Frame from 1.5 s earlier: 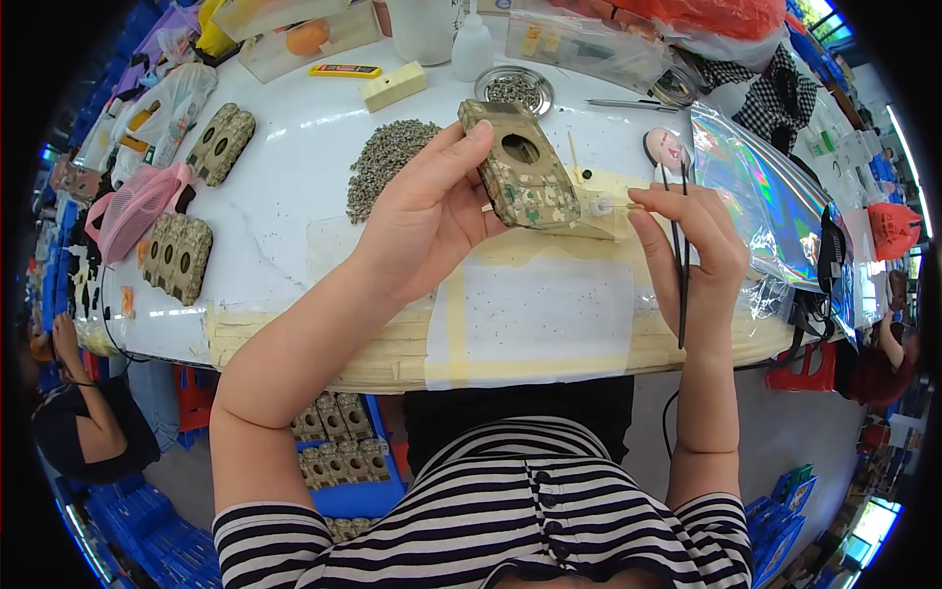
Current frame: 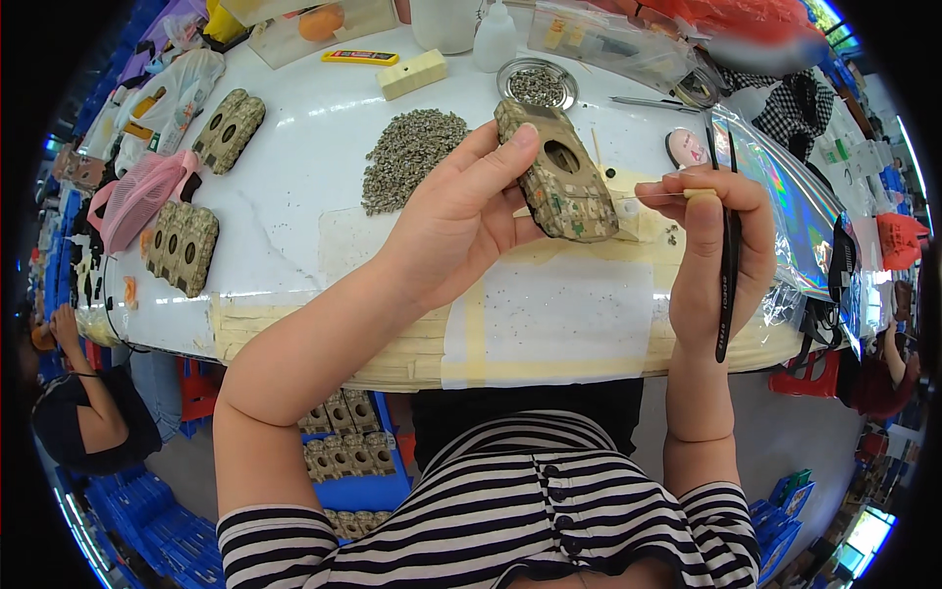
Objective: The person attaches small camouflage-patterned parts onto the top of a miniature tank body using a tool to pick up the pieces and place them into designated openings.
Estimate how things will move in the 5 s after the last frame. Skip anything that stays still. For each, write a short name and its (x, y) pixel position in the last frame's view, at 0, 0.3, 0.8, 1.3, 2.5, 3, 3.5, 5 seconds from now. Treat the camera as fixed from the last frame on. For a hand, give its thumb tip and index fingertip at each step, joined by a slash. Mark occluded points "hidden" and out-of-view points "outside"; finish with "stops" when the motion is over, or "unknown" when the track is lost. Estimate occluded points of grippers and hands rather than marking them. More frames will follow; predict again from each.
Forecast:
camouflage miniature tank body: (556, 171) (549, 159) (540, 141) (550, 143) (552, 149) (554, 150) (554, 151) (545, 159)
black tweezers: (729, 243) (701, 256) (672, 332) (591, 366) (591, 378) (593, 377) (594, 375) (687, 192)
small wooden-handled glue applicator: (695, 193) (664, 204) (629, 212) (629, 212) (629, 212) (629, 212) (629, 212) hidden
left hand: (517, 122)/(563, 130) (500, 108)/(558, 122) (492, 94)/(536, 104) (489, 91)/(537, 105) (491, 90)/(533, 101) (492, 90)/(534, 101) (491, 90)/(535, 104) (510, 111)/(549, 116)
right hand: (692, 190)/(685, 184) (666, 204)/(679, 200) (669, 382)/(672, 253) (549, 370)/(551, 338) (551, 371)/(562, 357) (550, 371)/(564, 358) (552, 369)/(563, 356) (664, 170)/(649, 185)

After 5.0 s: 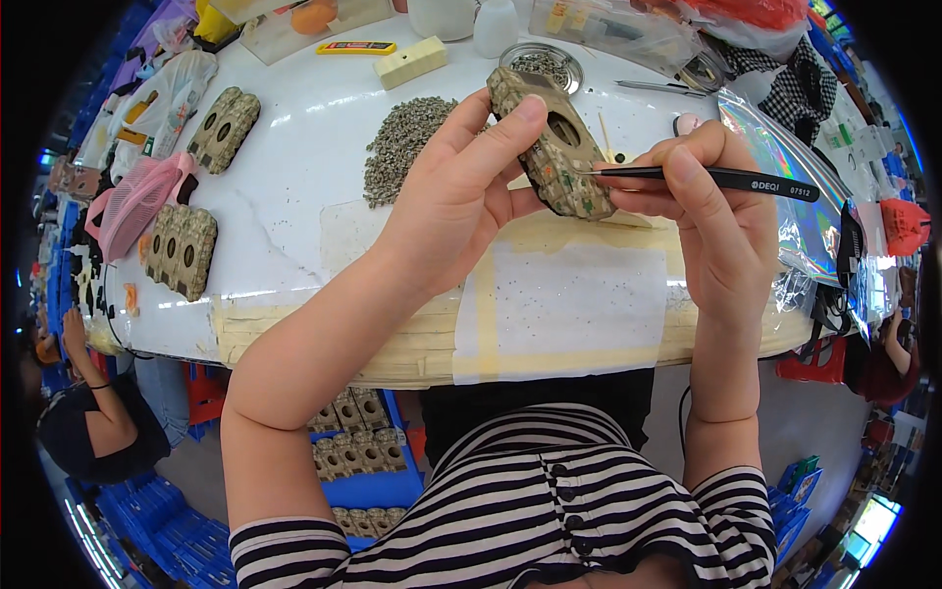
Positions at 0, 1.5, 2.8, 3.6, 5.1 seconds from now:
camouflage miniature tank body: (555, 144) (555, 144) (547, 149) (574, 173) (549, 148)
black tweezers: (704, 177) (696, 174) (693, 226) (723, 203) (720, 241)
small wooden-handled glue applicator: hidden hidden (652, 192) (662, 168) (657, 199)
left hand: (517, 95)/(556, 100) (536, 105)/(554, 98) (503, 98)/(554, 121) (525, 106)/(588, 131) (495, 92)/(559, 112)
right hand: (680, 154)/(664, 169) (670, 152)/(653, 164) (653, 199)/(665, 185) (681, 163)/(669, 160) (688, 209)/(697, 184)

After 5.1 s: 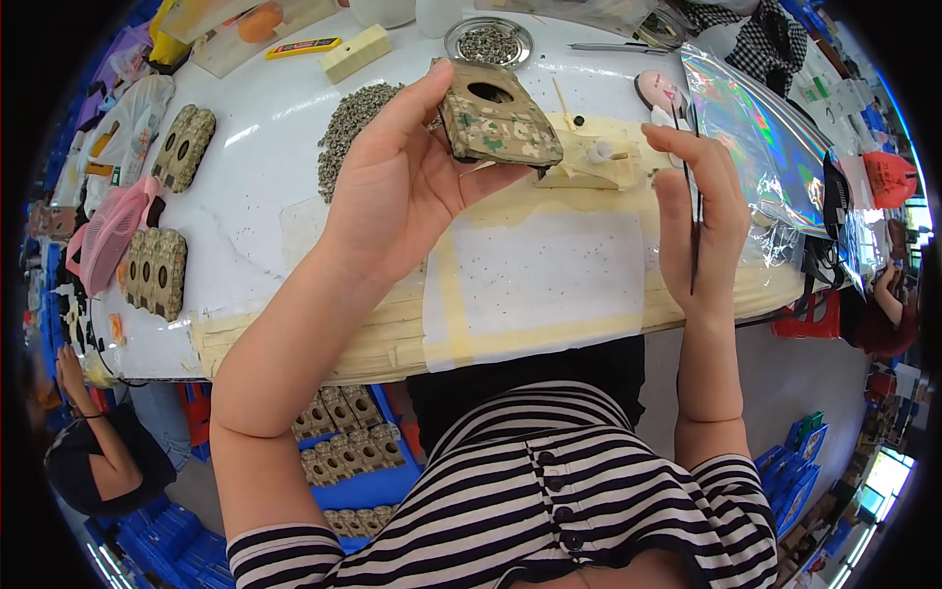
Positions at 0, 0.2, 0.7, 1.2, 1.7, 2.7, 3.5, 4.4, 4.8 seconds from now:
black tweezers: (693, 194) (689, 262) (660, 314) (652, 320) (651, 321) (694, 156) (661, 143) (655, 149) (654, 149)
right hand: (653, 163)/(662, 137) (661, 247)/(678, 193) (619, 295)/(638, 284) (619, 293)/(635, 285) (618, 292)/(635, 286) (622, 146)/(631, 135) (595, 130)/(597, 126) (596, 134)/(595, 132) (593, 139)/(598, 133)

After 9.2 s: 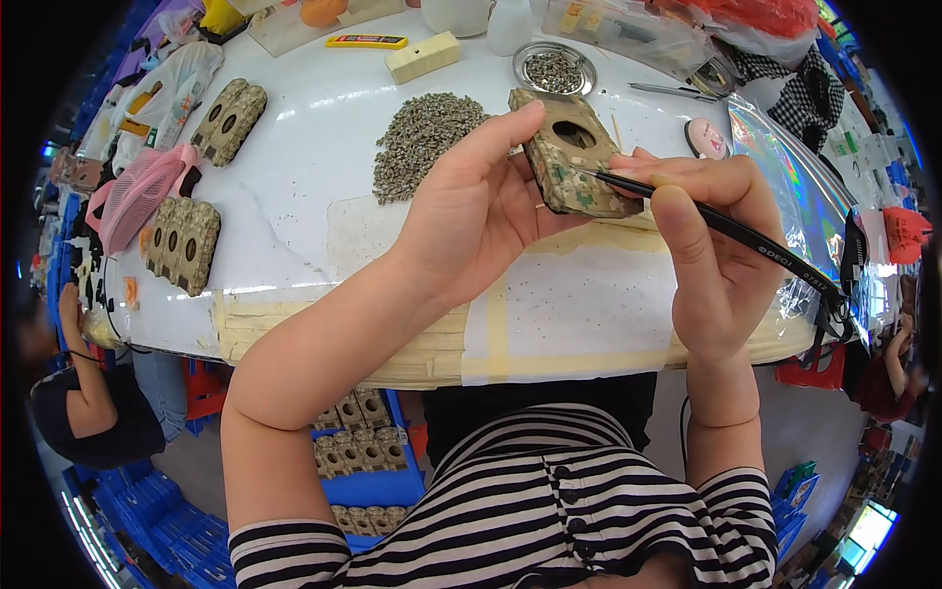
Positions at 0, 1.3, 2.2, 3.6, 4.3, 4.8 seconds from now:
black tweezers: hidden (716, 220) (715, 220) (807, 257) (740, 205) (736, 204)
small wooden-handled glue applicator: hidden hidden hidden (752, 193) (677, 165) (673, 164)

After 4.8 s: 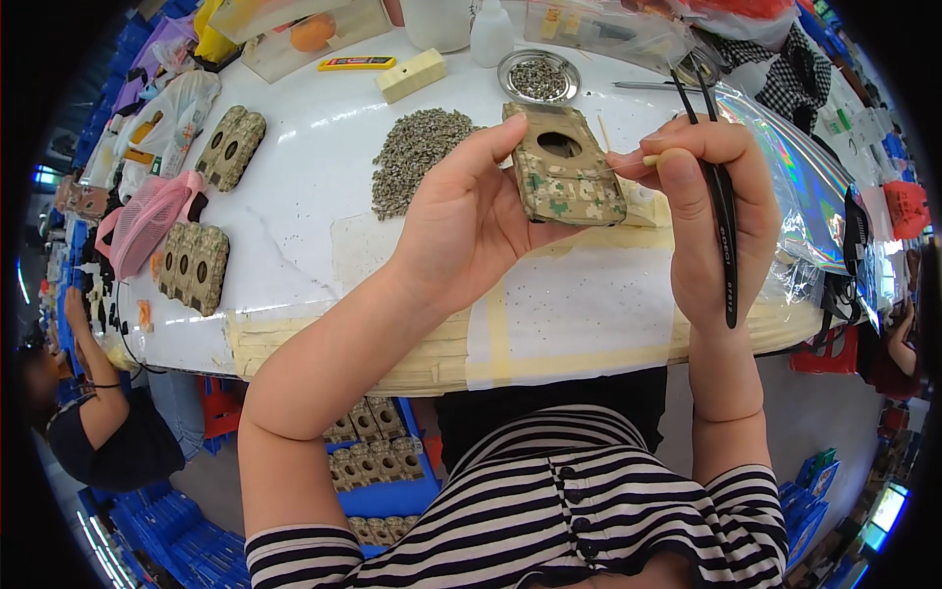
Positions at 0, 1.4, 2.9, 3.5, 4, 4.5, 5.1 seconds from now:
black tweezers: (717, 191) (711, 327) (695, 336) (695, 336) (702, 325) (702, 317) (708, 306)
small wooden-handled glue applicator: (652, 159) (658, 194) stops
right hand: (665, 155)/(660, 148) (677, 311)/(700, 272) (647, 331)/(663, 320) (646, 332)/(664, 318) (654, 324)/(666, 314) (659, 314)/(667, 305) (662, 311)/(668, 299)

